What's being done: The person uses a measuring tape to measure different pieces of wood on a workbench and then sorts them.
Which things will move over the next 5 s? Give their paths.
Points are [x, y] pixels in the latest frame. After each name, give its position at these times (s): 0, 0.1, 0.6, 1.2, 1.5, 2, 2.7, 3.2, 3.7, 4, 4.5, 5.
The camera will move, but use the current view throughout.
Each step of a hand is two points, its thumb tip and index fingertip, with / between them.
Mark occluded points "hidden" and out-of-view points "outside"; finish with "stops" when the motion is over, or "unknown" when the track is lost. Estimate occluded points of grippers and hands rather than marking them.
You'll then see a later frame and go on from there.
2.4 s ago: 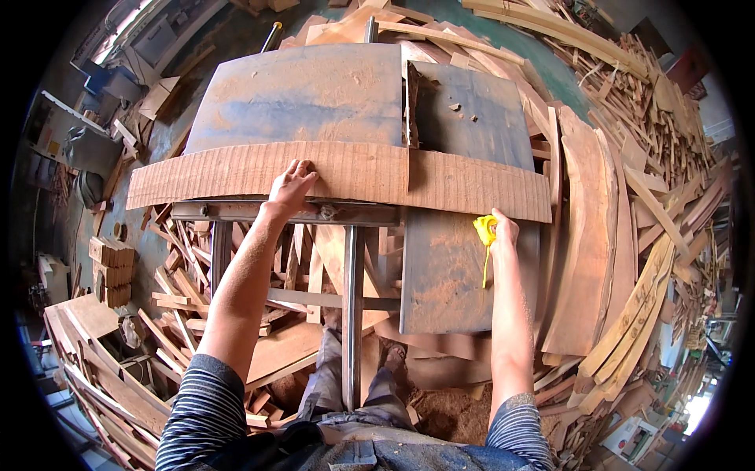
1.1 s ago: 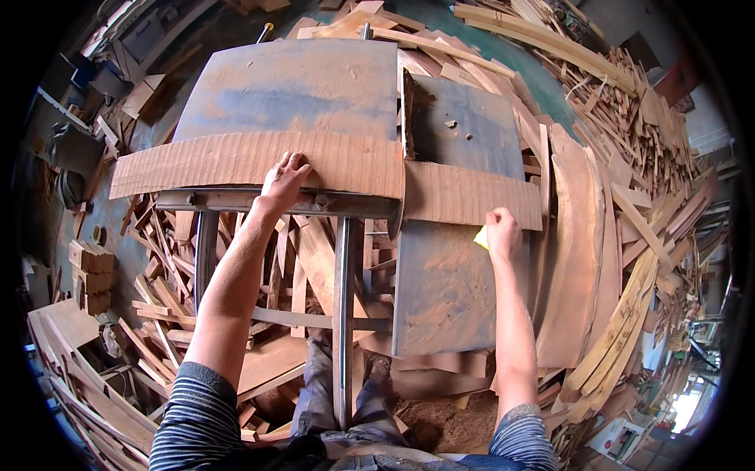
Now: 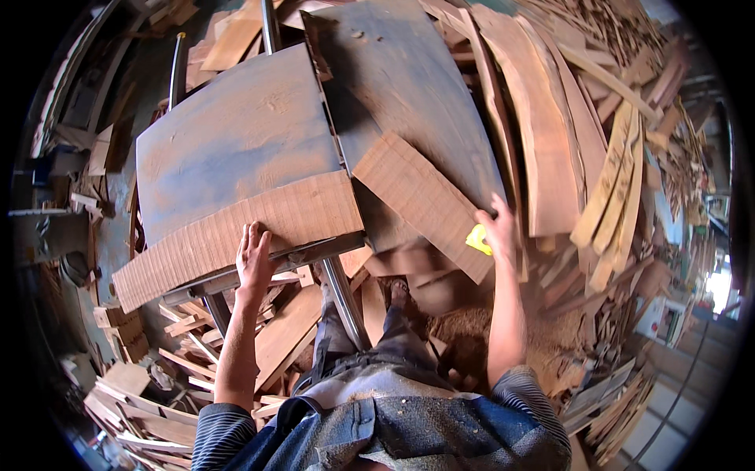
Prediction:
yellow tape measure: [478, 239] [490, 258] [472, 294] [466, 334] [526, 363] [560, 373] [472, 398] [509, 383] [456, 340] [409, 313] [405, 307] [479, 275]
long wooden plank: [242, 231] [242, 239] [248, 269] [243, 267] [245, 269] [264, 251] [255, 249] [254, 250] [250, 268] [258, 278] [265, 279] [309, 258]
short wooden board piece: [425, 203] [423, 204] [426, 203] [453, 245] [553, 260] [624, 292] [502, 382] [544, 353] hidden hidden hidden hidden
sliding metal saw table: [236, 153] [234, 157] [242, 193] [246, 207] stops
left hand: [279, 260]/[269, 235] [280, 269]/[268, 245] [298, 314]/[287, 292] [296, 318]/[285, 294] [297, 319]/[286, 295] [294, 316]/[285, 294] [295, 314]/[282, 293] [294, 313]/[284, 293] [296, 321]/[283, 301] [227, 312]/[208, 301] [218, 300]/[206, 283] [274, 270]/[264, 263]
right hand: [479, 211]/[492, 195] [497, 234]/[502, 224] [471, 267]/[468, 271] [484, 304]/[474, 302] [558, 338]/[545, 330] [598, 363]/[593, 352] [496, 396]/[493, 393] [535, 382]/[531, 376] [459, 312]/[456, 312] [390, 287]/[394, 285] [390, 281]/[398, 289] [476, 245]/[474, 248]

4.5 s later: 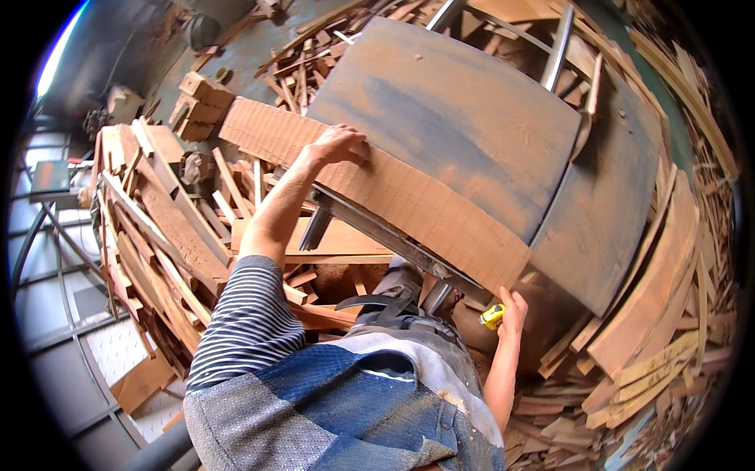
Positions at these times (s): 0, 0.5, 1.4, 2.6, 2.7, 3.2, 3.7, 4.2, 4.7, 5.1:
yellow tape measure: [493, 316] [542, 343] [525, 335] [499, 335] [481, 314] [446, 323] [433, 316] [398, 229] [423, 218] [422, 223]
long wooden plank: [377, 186] [426, 208] [458, 231] [478, 238] stops
left hand: [361, 164]/[363, 141] [441, 193]/[437, 180] [333, 140]/[315, 119] [454, 259]/[452, 242] [492, 300]/[486, 291] [490, 335]/[486, 301] [470, 338]/[475, 314] [427, 224]/[413, 223] [464, 215]/[451, 210] [464, 218]/[450, 215]
right hand: [504, 288]/[503, 299] [562, 321]/[556, 323] [549, 321]/[543, 320] [520, 322]/[511, 318] [496, 308]/[491, 296] [474, 321]/[471, 311] [474, 338]/[479, 338] [599, 346]/[596, 348] [602, 328]/[600, 328] [603, 330]/[602, 329]

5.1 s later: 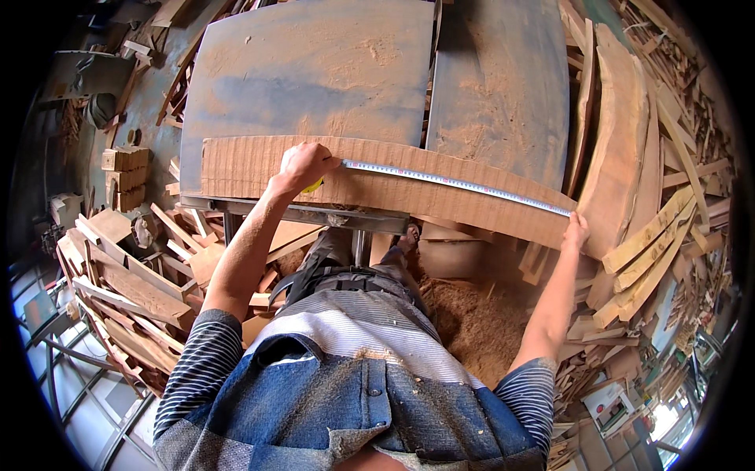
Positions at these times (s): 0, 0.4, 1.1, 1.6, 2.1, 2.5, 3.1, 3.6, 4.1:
yellow tape measure: [311, 185] [311, 186] [310, 184] [297, 172] [338, 205] [346, 168] [346, 169] [355, 172] [354, 174]
long wooden plank: [392, 177] [392, 177] [389, 169] [380, 154] [382, 150] [381, 152] [382, 154] [387, 154] [388, 154]
left hand: [338, 161]/[326, 165] [334, 163]/[323, 166] [334, 161]/[322, 164] [320, 150]/[309, 152] [366, 182]/[350, 186] [368, 143]/[352, 147] [366, 145]/[352, 149] [378, 150]/[364, 151] [378, 152]/[366, 152]
right hand: [573, 211]/[573, 210] [545, 227]/[542, 231] [503, 216]/[496, 220] [494, 200]/[486, 203] [493, 205]/[484, 210] [496, 209]/[489, 212] [500, 194]/[494, 195] [506, 200]/[499, 200] [489, 202]/[482, 207]

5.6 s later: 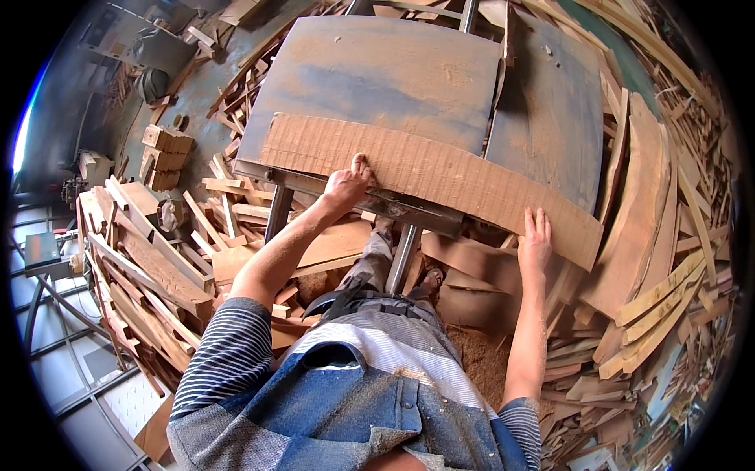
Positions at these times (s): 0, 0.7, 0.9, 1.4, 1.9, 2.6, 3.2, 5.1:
long wooden plank: [431, 171] [455, 135] [457, 132] [460, 118] [464, 111] [446, 94] [401, 75] [387, 121]
short wooden board piece: hidden hidden hidden hidden hidden [551, 137] [553, 129] [550, 122]
sliding metal saw table: [380, 97] [390, 61] [393, 58] [395, 48] [396, 42] [401, 35] [402, 30] [387, 70]
left hand: [366, 198]/[359, 168] [374, 158]/[370, 132] [375, 154]/[371, 129] [380, 143]/[376, 115] [380, 136]/[378, 109] [384, 124]/[382, 98] [388, 113]/[384, 88] [363, 165]/[358, 155]
right hand: [528, 234]/[530, 210] [533, 193]/[535, 169] [534, 189]/[536, 165] [540, 173]/[538, 151] [542, 167]/[539, 146] [544, 154]/[541, 134] [544, 143]/[542, 124] [584, 152]/[595, 148]

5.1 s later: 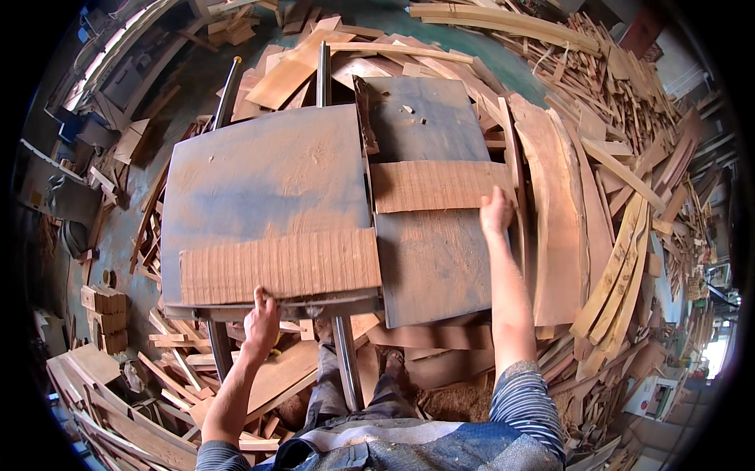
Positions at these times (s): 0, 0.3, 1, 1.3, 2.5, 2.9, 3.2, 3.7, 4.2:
yellow tape measure: [275, 341] [270, 350] [259, 368] [254, 376] [280, 377] [286, 410] [301, 416] [304, 411] [263, 398]
long wooden plank: [281, 266] [290, 306] [293, 315] [288, 310] [286, 315] [271, 323] [274, 313] [271, 320] [285, 339]
short wooden board piece: [440, 185] [453, 189] [468, 266] [458, 329] hidden hidden hidden hidden hidden
sliding metal saw table: [269, 194] [277, 226] [276, 229] [263, 237] stops
left hand: [278, 311]/[270, 302] [286, 354]/[279, 342] [281, 360]/[276, 348] [273, 348]/[268, 334] [282, 355]/[280, 342] [279, 385]/[269, 374] [288, 394]/[281, 384] [292, 390]/[287, 381] [236, 371]/[247, 362]
right hand: [484, 198]/[494, 188] [521, 199]/[522, 203] [507, 332]/[510, 321] [471, 389]/[465, 384] [538, 420]/[529, 414] [397, 326]/[403, 313] [390, 298]/[395, 302] [389, 306]/[393, 306] [390, 367]/[397, 351]

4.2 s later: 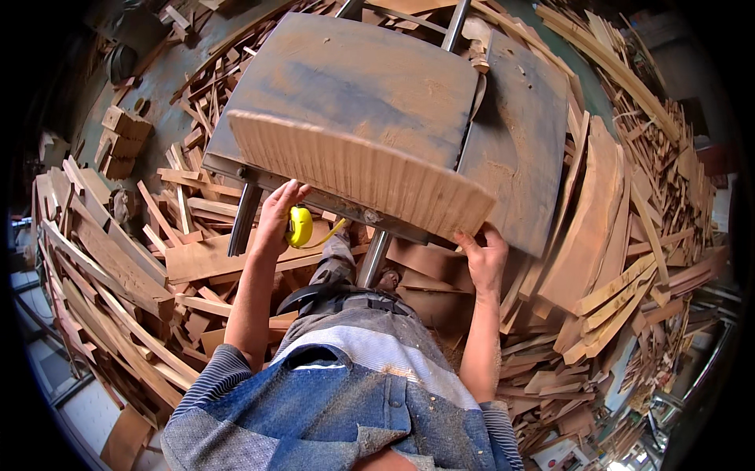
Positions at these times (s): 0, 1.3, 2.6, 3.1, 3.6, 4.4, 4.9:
yellow tape measure: [298, 226] [264, 210] [333, 249] [364, 194] [363, 200] [389, 235] [356, 252]
long wooden plank: [360, 173] [271, 122] [385, 165] [385, 148] [376, 152] [393, 177] [397, 179]
left hand: [292, 183]/[303, 183] [271, 167]/[273, 162] [366, 214]/[354, 215] [368, 158]/[375, 167] [371, 163]/[376, 173] [407, 207]/[407, 220] [369, 225]/[367, 230]
right hand: [459, 230]/[467, 221] [467, 242]/[476, 224] [490, 216]/[485, 207] [485, 202]/[473, 192] [396, 226]/[396, 213] [493, 244]/[490, 241] [457, 248]/[457, 242]

